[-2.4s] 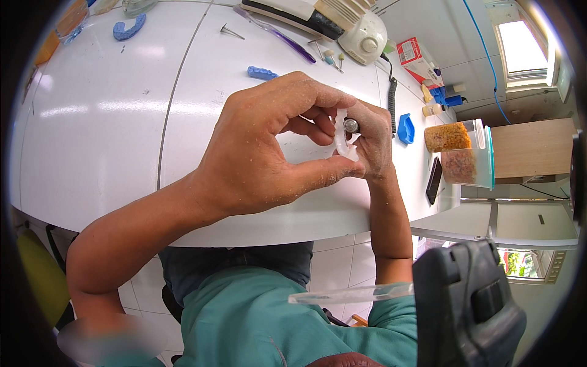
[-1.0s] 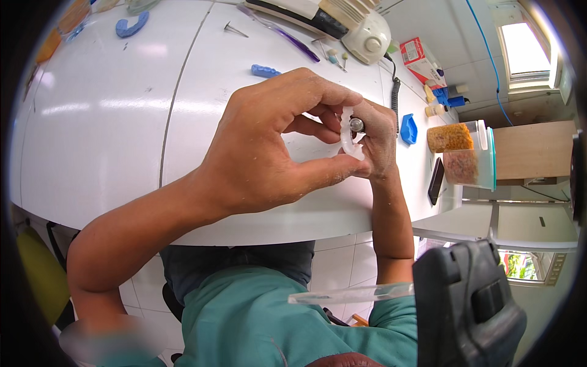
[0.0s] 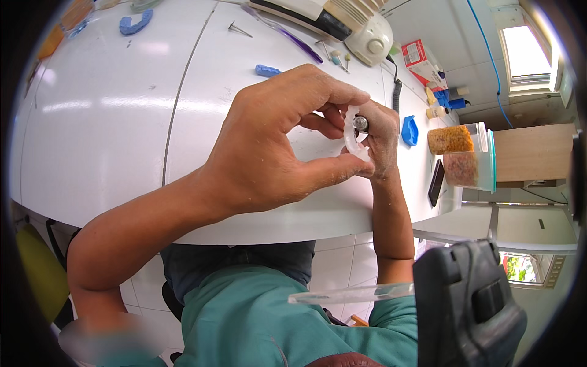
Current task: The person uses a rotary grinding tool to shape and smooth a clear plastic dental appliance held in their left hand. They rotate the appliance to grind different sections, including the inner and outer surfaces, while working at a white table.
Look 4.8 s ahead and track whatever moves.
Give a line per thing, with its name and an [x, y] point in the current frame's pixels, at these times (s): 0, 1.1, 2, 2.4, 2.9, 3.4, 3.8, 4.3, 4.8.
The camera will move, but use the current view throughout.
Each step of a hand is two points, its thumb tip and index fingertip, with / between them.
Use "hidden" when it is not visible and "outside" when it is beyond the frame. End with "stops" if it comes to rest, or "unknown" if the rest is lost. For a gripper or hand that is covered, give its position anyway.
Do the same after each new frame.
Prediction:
clear plastic dental appliance: [349, 136] [343, 141] [341, 140] [339, 137] [325, 130] [316, 130] [318, 127] [326, 129] [328, 129]
rotary grinding handpiece: [361, 123] [386, 135] [361, 121] [358, 128] [371, 132] [361, 143] [360, 144] [363, 151] [364, 157]
left hand: [351, 169]/[366, 99] [339, 167]/[366, 111] [358, 168]/[362, 104] [346, 162]/[365, 98] [329, 156]/[363, 95] [322, 154]/[361, 102] [324, 154]/[359, 101] [328, 158]/[360, 100] [330, 157]/[349, 92]
right hand: [329, 142]/[349, 122] [356, 129]/[352, 127] [321, 152]/[351, 121] [329, 150]/[350, 127] [321, 144]/[354, 128] [322, 140]/[348, 138] [321, 139]/[347, 139] [321, 145]/[343, 140] [332, 141]/[333, 129]

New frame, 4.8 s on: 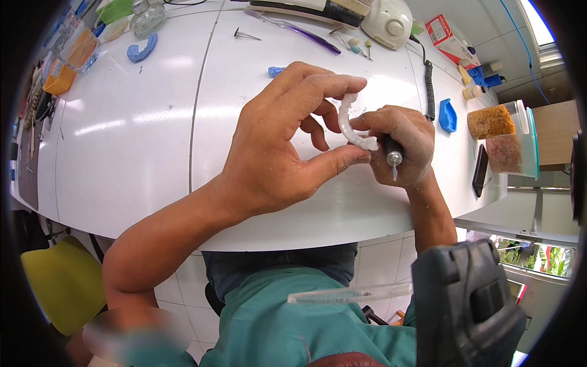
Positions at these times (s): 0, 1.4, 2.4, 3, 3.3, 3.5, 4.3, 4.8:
clear plastic dental appliance: [346, 128] [359, 132] [362, 135] stops
rotary grinding handpiece: [393, 153] [387, 133] [380, 124] [383, 121] [381, 122] [381, 122] [382, 125] [383, 117]
left hand: [353, 157]/[363, 84] [352, 166]/[366, 95] [353, 167]/[368, 92] [353, 169]/[371, 93] stops
right hand: [357, 138]/[355, 126] [339, 167]/[374, 129] [342, 169]/[371, 125] [343, 170]/[373, 121] [343, 170]/[372, 122] [342, 170]/[371, 122] [342, 171]/[371, 123] [343, 174]/[373, 118]

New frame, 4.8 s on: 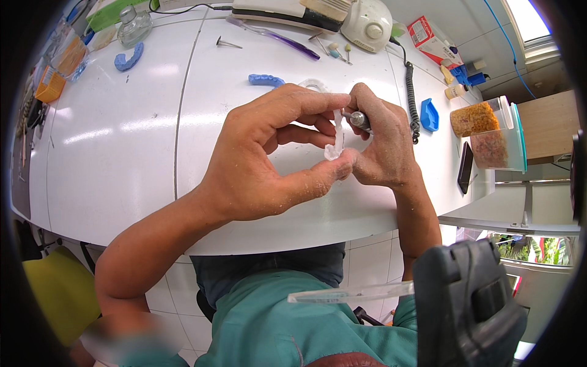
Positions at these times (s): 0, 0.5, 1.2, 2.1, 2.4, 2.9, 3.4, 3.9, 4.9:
clear plastic dental appliance: [339, 138] [339, 138] [340, 139] [335, 134] [342, 138] [344, 141] [328, 137] [301, 100] [230, 38]
rotary grinding handpiece: [360, 119] [358, 121] [358, 122] [360, 125] [361, 125] [363, 127] [371, 123] [388, 131] [322, 133]
blue dental arch model: [269, 81] [269, 81] [269, 81] [269, 81] [269, 81] [269, 81] [269, 81] [269, 81] [298, 85]
left hand: [334, 172]/[348, 100] [334, 172]/[348, 101] [335, 173]/[350, 101] [340, 178]/[346, 93] [345, 181]/[355, 96] [349, 184]/[359, 97] [349, 177]/[358, 96] [319, 137]/[318, 59] [245, 47]/[252, 32]
right hand: [321, 176]/[351, 120] [318, 176]/[348, 122] [318, 175]/[349, 123] [321, 172]/[352, 125] [328, 176]/[354, 125] [328, 179]/[353, 126] [326, 169]/[361, 122] [335, 142]/[362, 123] [320, 129]/[298, 116]

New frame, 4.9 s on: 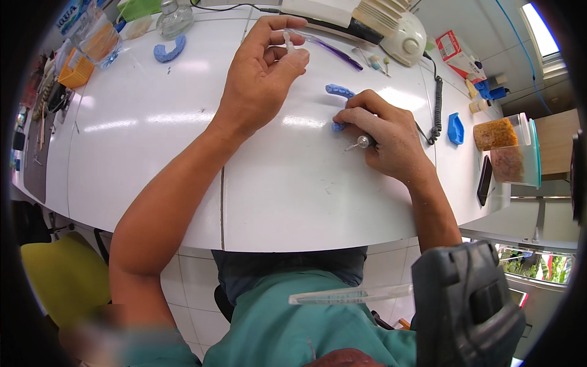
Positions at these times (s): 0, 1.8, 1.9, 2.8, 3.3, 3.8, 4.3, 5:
clear plastic dental appliance: [289, 42] [316, 93] [318, 91] [336, 74] [341, 86] [342, 84] [352, 89] [351, 93]
rotary grinding handpiece: [365, 141] [418, 158] [418, 158] [417, 189] [414, 192] [411, 189] [385, 172] [398, 145]
blue dental arch model: [344, 94] [369, 102] [369, 102] [362, 120] [357, 126] [354, 124] [340, 124] [344, 132]
left hand: [304, 53]/[309, 39] [344, 88]/[348, 90] unknown
right hand: [363, 137]/[345, 124] [366, 145]/[387, 129] [367, 144]/[387, 129] [368, 157]/[393, 147] [365, 162]/[388, 153] [365, 159]/[384, 152] [362, 151]/[367, 145] [361, 133]/[377, 123]

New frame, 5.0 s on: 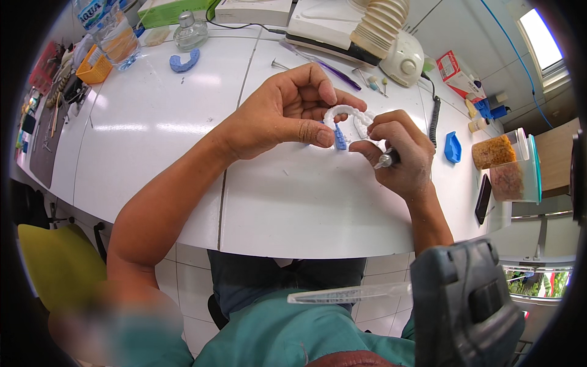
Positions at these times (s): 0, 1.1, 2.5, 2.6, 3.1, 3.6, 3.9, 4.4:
clear plastic dental appliance: [343, 109] [354, 134] [341, 131] [345, 138] [354, 149] [358, 151] [357, 155] [356, 156]
rotary grinding handpiece: [389, 159] [405, 166] [385, 140] [382, 142] [385, 145] [386, 147] stops
left hand: [335, 146]/[326, 95] [353, 174]/[350, 115] [359, 184]/[374, 116] [361, 188]/[376, 119] [367, 193]/[375, 124] [370, 191]/[375, 124] [370, 194]/[375, 125] [371, 197]/[375, 128]
right hand: [354, 148]/[369, 138] [371, 137]/[376, 129] [350, 158]/[381, 139] [350, 158]/[381, 141] [349, 160]/[383, 142] [351, 150]/[381, 146] [349, 156]/[379, 146] [347, 161]/[375, 144]

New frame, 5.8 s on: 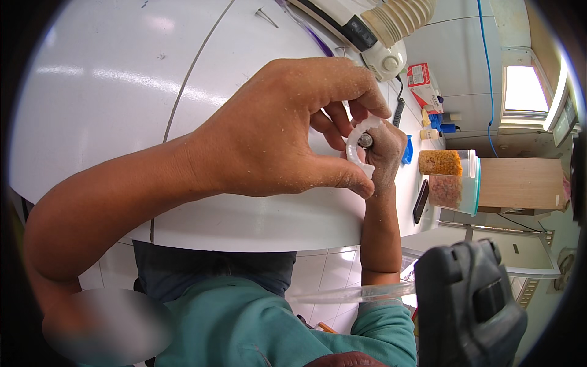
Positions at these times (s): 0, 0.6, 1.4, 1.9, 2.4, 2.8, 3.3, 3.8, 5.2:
clear plastic dental appliance: [351, 143] [352, 143] [347, 142] [345, 140] [342, 140] [342, 139] [341, 138] hidden [346, 120]
right hand: [332, 146]/[344, 125] [331, 146]/[345, 124] [318, 143]/[340, 115] [323, 150]/[339, 117] [324, 152]/[336, 111] [324, 152]/[335, 116] [323, 150]/[336, 115] [321, 151]/[335, 113] [321, 141]/[355, 128]

